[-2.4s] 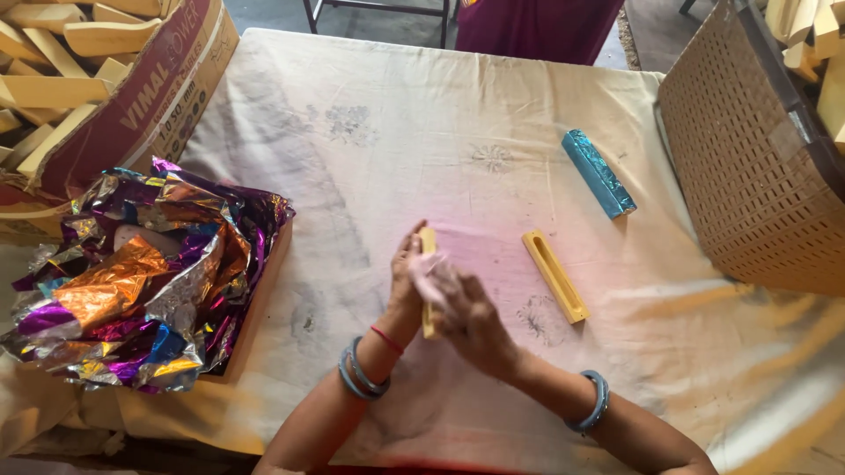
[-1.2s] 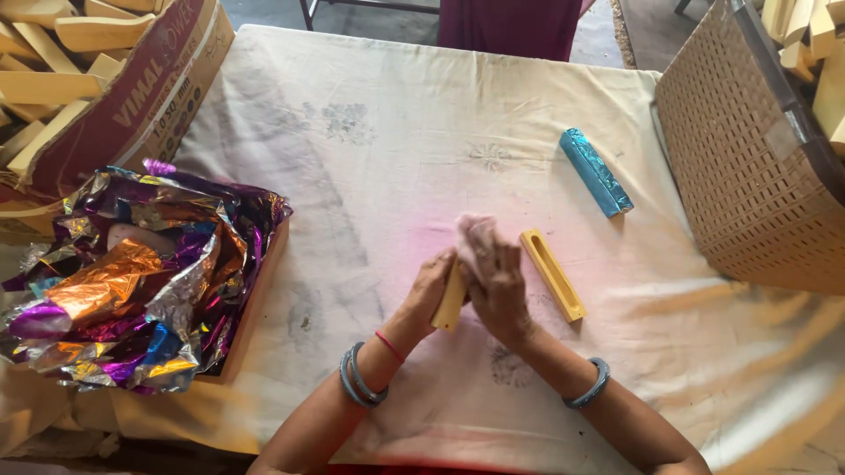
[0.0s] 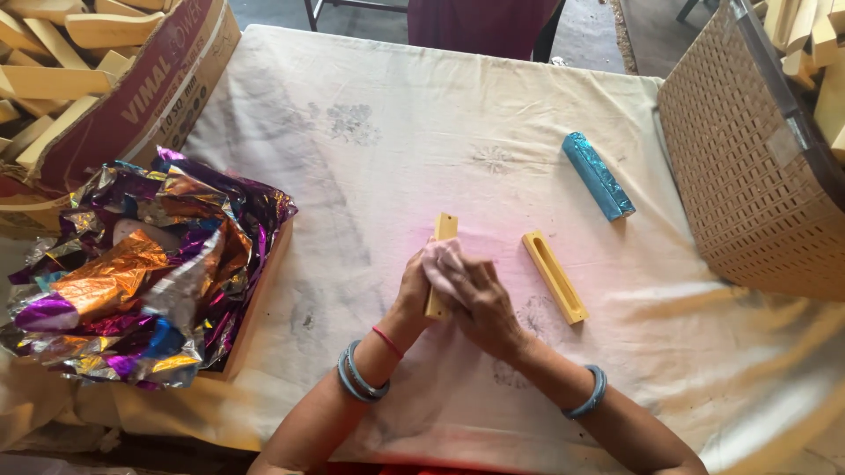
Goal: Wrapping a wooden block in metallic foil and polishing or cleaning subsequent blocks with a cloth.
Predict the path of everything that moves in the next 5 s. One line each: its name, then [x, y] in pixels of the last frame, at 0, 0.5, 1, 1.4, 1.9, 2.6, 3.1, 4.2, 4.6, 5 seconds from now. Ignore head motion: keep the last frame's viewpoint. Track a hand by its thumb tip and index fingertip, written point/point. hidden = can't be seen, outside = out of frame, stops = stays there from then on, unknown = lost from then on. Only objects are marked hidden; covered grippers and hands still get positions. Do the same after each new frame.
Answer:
grooved yellow wooden block: [441, 267] [444, 267] [422, 253] [449, 258] [465, 287] [450, 269] [451, 267] [465, 296] [465, 297] [458, 295]
pale pink cloth: [445, 268] [446, 271] [418, 306] [459, 273] [496, 242] [469, 272] [466, 275] [495, 247] [497, 248] [482, 245]
left hand: [429, 241]/[451, 246] [428, 241]/[452, 252] [405, 225]/[429, 237] [428, 235]/[449, 237] [489, 276]/[491, 270] [442, 235]/[463, 259] [457, 245]/[473, 239] [479, 261]/[497, 265] [482, 261]/[495, 267] [464, 248]/[482, 258]
right hand: [444, 289]/[431, 261] [446, 294]/[430, 266] [423, 336]/[401, 313] [459, 300]/[448, 271] [490, 261]/[496, 226] [458, 284]/[459, 265] [461, 285]/[463, 251] [490, 258]/[491, 229] [490, 254]/[488, 231] [474, 263]/[484, 228]

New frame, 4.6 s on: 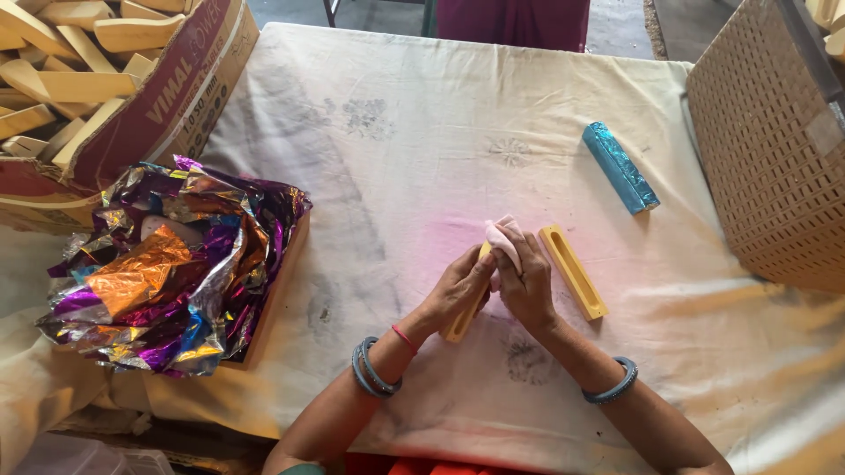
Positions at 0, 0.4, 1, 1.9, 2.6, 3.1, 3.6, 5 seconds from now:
grooved yellow wooden block: [471, 292] [466, 290] [422, 255] [419, 218] [396, 225] stops
grooved yellow wooden block: [573, 272] [573, 272] [573, 272] [573, 272] [466, 241] [483, 246] [495, 259] [498, 225]
pale pink cloth: [504, 243] [489, 239] [445, 296] [566, 226] [484, 249] [507, 258] [527, 273] [557, 244]
left hand: [489, 256]/[503, 261] [471, 243]/[491, 252] [400, 216]/[419, 216] [418, 222]/[410, 207] [456, 230]/[481, 221] [486, 259]/[488, 231] [496, 265]/[496, 244] [469, 245]/[473, 232]
right hand: [497, 249]/[495, 225] [481, 257]/[491, 222] [444, 322]/[434, 305] [560, 216]/[560, 200] [494, 260]/[471, 234] [500, 254]/[500, 237] [519, 273]/[511, 264] [551, 219]/[557, 208]

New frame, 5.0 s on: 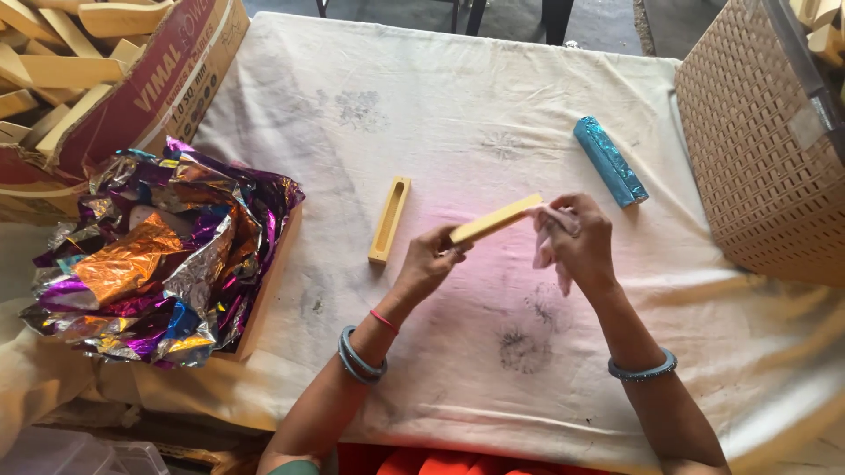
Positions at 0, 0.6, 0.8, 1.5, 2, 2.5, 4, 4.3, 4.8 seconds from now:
grooved yellow wooden block: [495, 220] [498, 236] [506, 241] [496, 229] [500, 228] [495, 225] [500, 214] [500, 216] [499, 228]
pale pink cloth: [553, 240] [509, 238] [554, 237] [529, 214] [491, 229] [483, 226] [540, 228] [512, 208] [530, 201]
left hand: [465, 240]/[469, 228] [466, 268]/[472, 256] [472, 271]/[475, 256] [481, 254]/[469, 244] [477, 254]/[474, 245] [465, 238]/[471, 259] [473, 238]/[474, 227] [491, 256]/[481, 230] [482, 259]/[482, 246]
right hand: [548, 215]/[554, 204] [508, 261]/[496, 238] [548, 215]/[547, 204] [524, 232]/[516, 211] [498, 248]/[484, 222] [485, 258]/[469, 228] [556, 212]/[548, 180] [519, 229]/[506, 200] [535, 217]/[522, 182]

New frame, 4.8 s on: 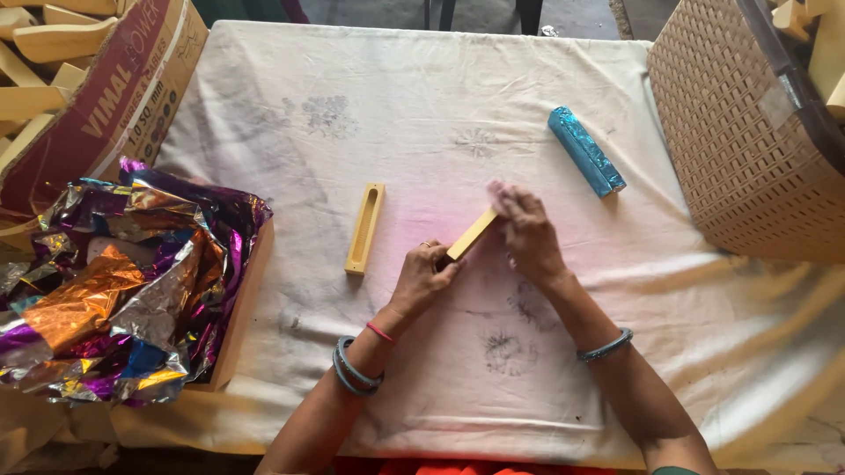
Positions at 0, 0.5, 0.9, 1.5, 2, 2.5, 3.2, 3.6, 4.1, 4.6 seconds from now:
grooved yellow wooden block: [364, 228] [364, 228] [364, 228] [364, 228] [364, 228] [366, 226] [452, 266] [442, 271] [454, 274] [477, 252]
grooved yellow wooden block: [475, 231] [475, 226] [476, 233] [479, 227] [498, 259] [502, 242] [475, 234] [480, 258] [467, 273] [494, 252]
pale pink cloth: [502, 203] [455, 240] [483, 223] [463, 243] [651, 286] stops
left hand: [462, 262]/[460, 249] [453, 261]/[453, 244] [462, 264]/[458, 222] [462, 258]/[451, 250] [461, 258]/[468, 239] [387, 231]/[353, 210] [449, 240]/[464, 244] [442, 234]/[457, 230] [455, 247]/[473, 235] [484, 278]/[473, 222]
right hand: [511, 217]/[495, 183] [463, 254]/[448, 243] [488, 240]/[474, 225] [479, 251]/[465, 244] [525, 248]/[512, 230] [504, 257]/[500, 227] [473, 252]/[478, 230] [473, 254]/[477, 241] [459, 274]/[462, 258] [475, 276]/[480, 242]

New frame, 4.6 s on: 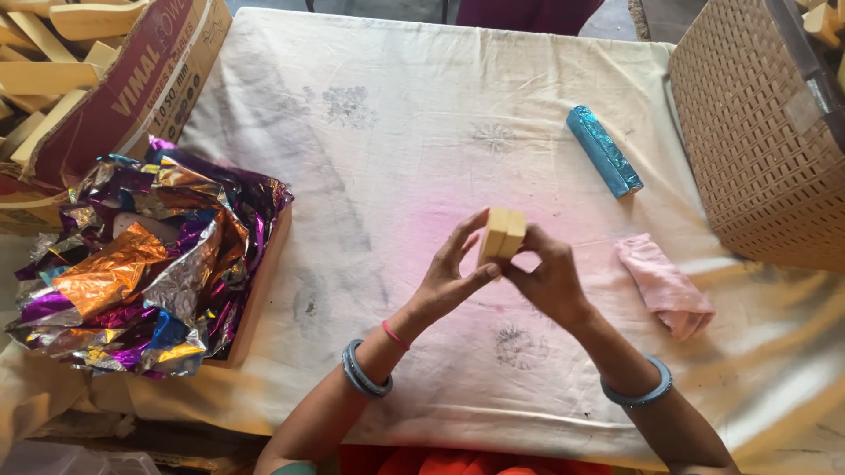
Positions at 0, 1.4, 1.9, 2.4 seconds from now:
grooved yellow wooden block: [492, 241] [478, 240] [539, 218] [546, 217]
grooved yellow wooden block: [510, 243] [491, 234] [547, 210] [555, 208]
left hand: [498, 268]/[489, 213] [474, 244]/[474, 220] [453, 226]/[439, 208] [457, 237]/[451, 219]
right hand: [489, 266]/[495, 233] [487, 269]/[497, 228] [545, 241]/[559, 215] [555, 234]/[568, 205]

